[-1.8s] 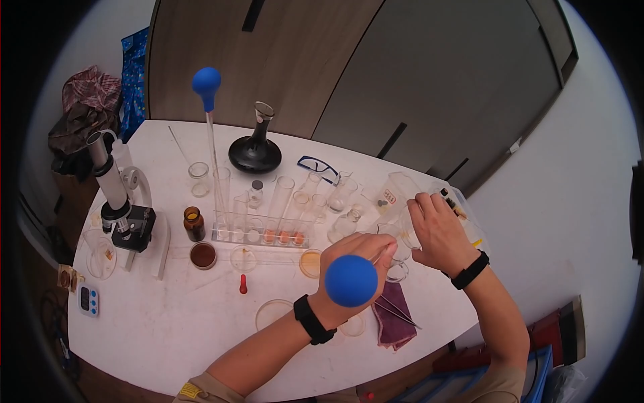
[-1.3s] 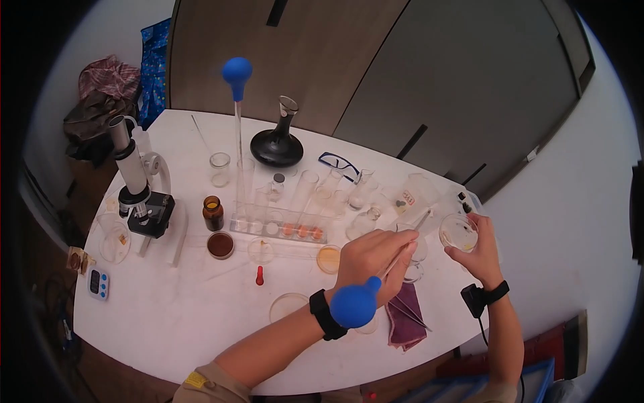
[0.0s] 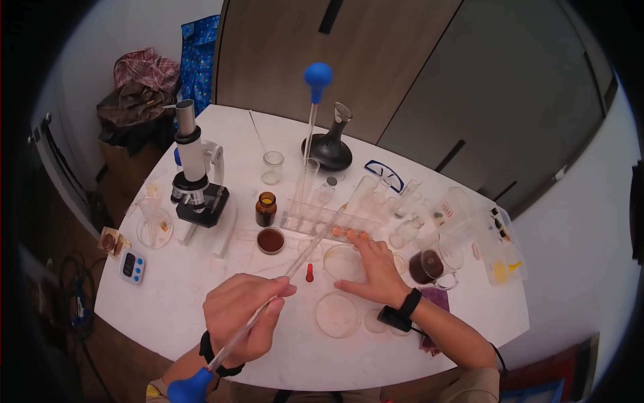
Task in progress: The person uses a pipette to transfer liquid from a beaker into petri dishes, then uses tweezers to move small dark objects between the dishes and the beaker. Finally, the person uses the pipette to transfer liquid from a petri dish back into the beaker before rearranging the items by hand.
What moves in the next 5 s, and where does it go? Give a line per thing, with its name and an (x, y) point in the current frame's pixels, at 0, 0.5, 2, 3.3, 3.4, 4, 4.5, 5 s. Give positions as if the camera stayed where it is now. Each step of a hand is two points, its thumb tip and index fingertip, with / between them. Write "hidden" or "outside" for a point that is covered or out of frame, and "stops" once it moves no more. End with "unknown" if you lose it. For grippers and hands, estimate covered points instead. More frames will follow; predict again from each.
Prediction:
long glass pipette with blue bulb: (278, 291) (288, 289) (293, 287) (295, 296) stops
medium clear petri dish with orange tint: hidden hidden (383, 265) (462, 225) (464, 221) (476, 226) (384, 265) (377, 266)
left hand: (274, 298)/(283, 280) (278, 299)/(289, 282) (283, 300)/(294, 284) (286, 309)/(296, 295) (286, 310)/(297, 295) (292, 310)/(302, 296) (291, 304)/(300, 289) (294, 305)/(304, 292)
right hand: (341, 284)/(356, 234) (341, 285)/(354, 240) (384, 280)/(395, 244) (464, 238)/(459, 224) (463, 239)/(458, 224) (472, 242)/(489, 203) (385, 280)/(394, 242) (379, 279)/(387, 245)

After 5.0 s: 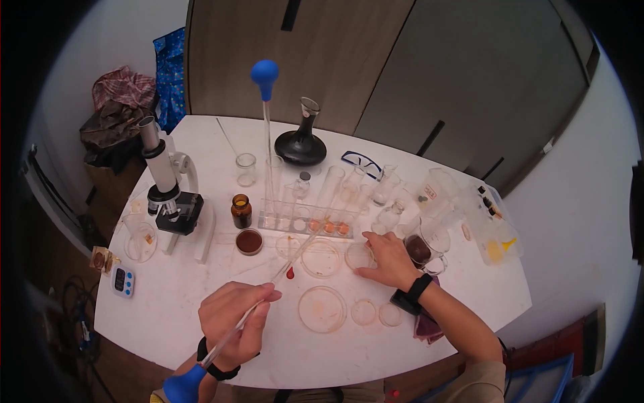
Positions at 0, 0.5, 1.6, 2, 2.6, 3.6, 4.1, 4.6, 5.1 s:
long glass pipette with blue bulb: (264, 293) (248, 298) (159, 315) (159, 311) (172, 308) (285, 300) (319, 290) (297, 294) (277, 304)
small yellow-stained petri dish: (249, 241) (249, 241) (243, 243) (241, 244) (256, 256) (437, 239) (458, 231) (443, 215) (439, 207)
left hand: (261, 302)/(268, 288) (244, 307)/(251, 292) (157, 330)/(157, 312) (157, 321)/(158, 305) (171, 320)/(172, 305) (277, 316)/(280, 296) (314, 300)/(318, 283) (296, 302)/(302, 286) (287, 301)/(292, 286)
right hand: (361, 271)/(366, 234) (353, 265)/(364, 233) (248, 257)/(253, 229) (245, 254)/(252, 230) (260, 268)/(265, 236) (436, 255)/(447, 219) (459, 241)/(466, 218) (448, 224)/(448, 220) (444, 217)/(445, 212)

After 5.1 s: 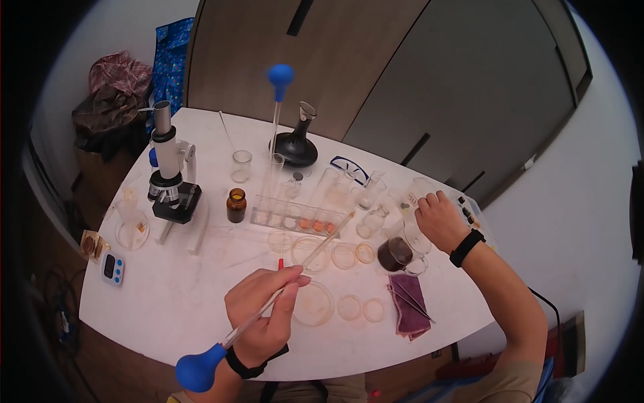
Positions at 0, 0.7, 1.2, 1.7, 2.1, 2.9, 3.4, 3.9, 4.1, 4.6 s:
long glass pipette with blue bulb: (283, 287) (288, 288) (262, 287) (194, 302) (190, 300) (211, 299) (379, 291) (467, 286) (474, 279) (495, 259)
small yellow-stained petri dish: (423, 212) (434, 217) (360, 257) (243, 274) stops
left hand: (293, 284)/(298, 270) (296, 286)/(301, 272) (262, 290)/(268, 271) (189, 313)/(191, 289) (190, 307)/(191, 288) (210, 307)/(215, 286) (388, 288)/(396, 269) (465, 280)/(474, 263) (465, 277)/(468, 264) (470, 253)/(464, 253)
right hand: (427, 221)/(428, 217) (439, 228)/(438, 210) (368, 273)/(369, 241) (251, 286)/(247, 260) (257, 282)/(254, 254) (303, 277)/(300, 269) (393, 363)/(419, 339) (462, 308)/(484, 285) (477, 318)/(503, 283) (513, 281)/(534, 253)

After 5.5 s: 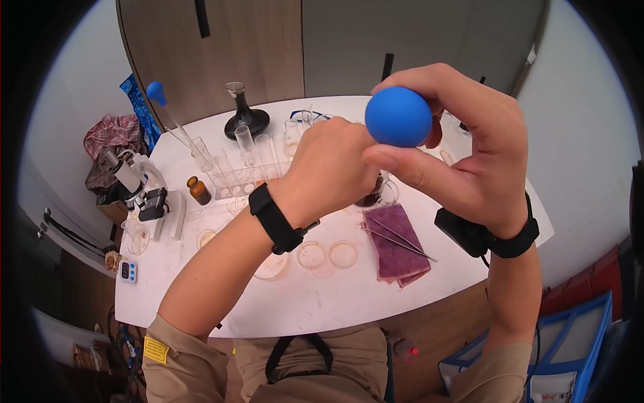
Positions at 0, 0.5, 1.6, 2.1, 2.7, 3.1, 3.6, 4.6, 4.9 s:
long glass pipette with blue bulb: (384, 147) (334, 213) (186, 243) (183, 259) (185, 263) (186, 263) (185, 263) (183, 265) (182, 269)
small glass dropper with red bulb: (237, 222) (237, 222) (237, 222) (237, 222) (237, 222) (237, 222) (237, 222) (237, 212) (237, 208)
left hand: (377, 153)/(377, 156) (331, 199)/(367, 184) (188, 282)/(199, 288) (187, 290)/(198, 298) (190, 296)/(200, 302) stops
right hand: (378, 160)/(390, 104) (315, 342)/(291, 338) (220, 342)/(207, 332) (224, 317)/(204, 310) (236, 241)/(228, 236) (238, 238)/(230, 231) (256, 223)/(246, 218) (240, 233)/(239, 229) (243, 224)/(239, 218)

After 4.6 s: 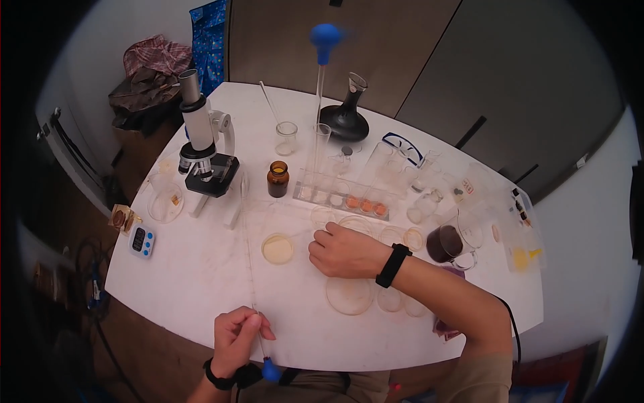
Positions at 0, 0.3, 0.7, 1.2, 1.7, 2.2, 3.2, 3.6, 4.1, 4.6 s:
long glass pipette with blue bulb: (250, 276) (246, 281) (242, 281) (253, 284) (254, 287) (288, 286) (337, 296) (275, 295) (278, 295) (300, 294)
small glass dropper with red bulb: (353, 240) (365, 241) (495, 302) (484, 292) (468, 294) stops
left hand: (258, 317)/(268, 328) (256, 315)/(264, 327) (254, 311)/(258, 328) (263, 313)/(266, 331) (262, 316)/(268, 330) (294, 318)/(298, 332) (337, 329)/(348, 339) (279, 327)/(295, 336) (279, 324)/(294, 337) (300, 319)/(313, 334)
right hand: (330, 257)/(333, 253) (377, 267)/(377, 260) (498, 310)/(503, 304) (492, 297)/(494, 293) (477, 302)/(480, 296) (476, 303)/(481, 294) (399, 335)/(404, 327) (379, 316)/(380, 315) (386, 309)/(387, 307) (406, 320)/(413, 277)

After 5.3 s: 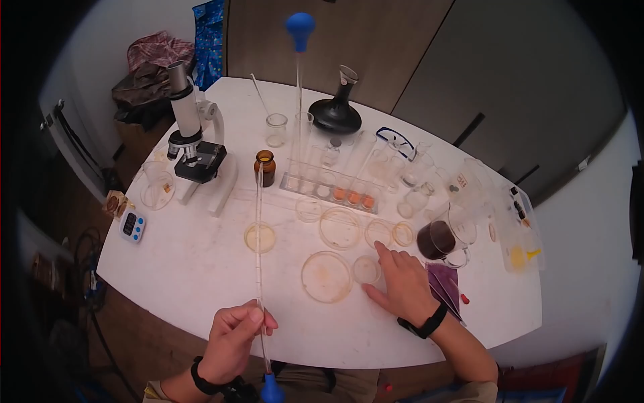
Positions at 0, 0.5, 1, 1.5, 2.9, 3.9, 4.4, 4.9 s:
long glass pipette with blue bulb: (260, 281) (261, 283) (262, 279) (263, 278) (263, 277) (414, 286) (437, 277) (424, 241)
small clear petri dish: (403, 300) (403, 301) (403, 297) (395, 269) hidden (396, 272) stops
left hand: (258, 310)/(272, 329) (259, 306)/(272, 325) (262, 304)/(274, 320) (262, 305)/(274, 322) (263, 305)/(275, 321) (422, 314)/(430, 319) (313, 266)/(314, 248) (249, 254)/(238, 214)
right hand: (370, 286)/(380, 245) (396, 294)/(409, 255) (404, 310)/(412, 274) (395, 281)/(405, 249) (334, 291)/(348, 265) (405, 392)/(432, 378) (497, 365)/(498, 337) (521, 298)/(506, 276)

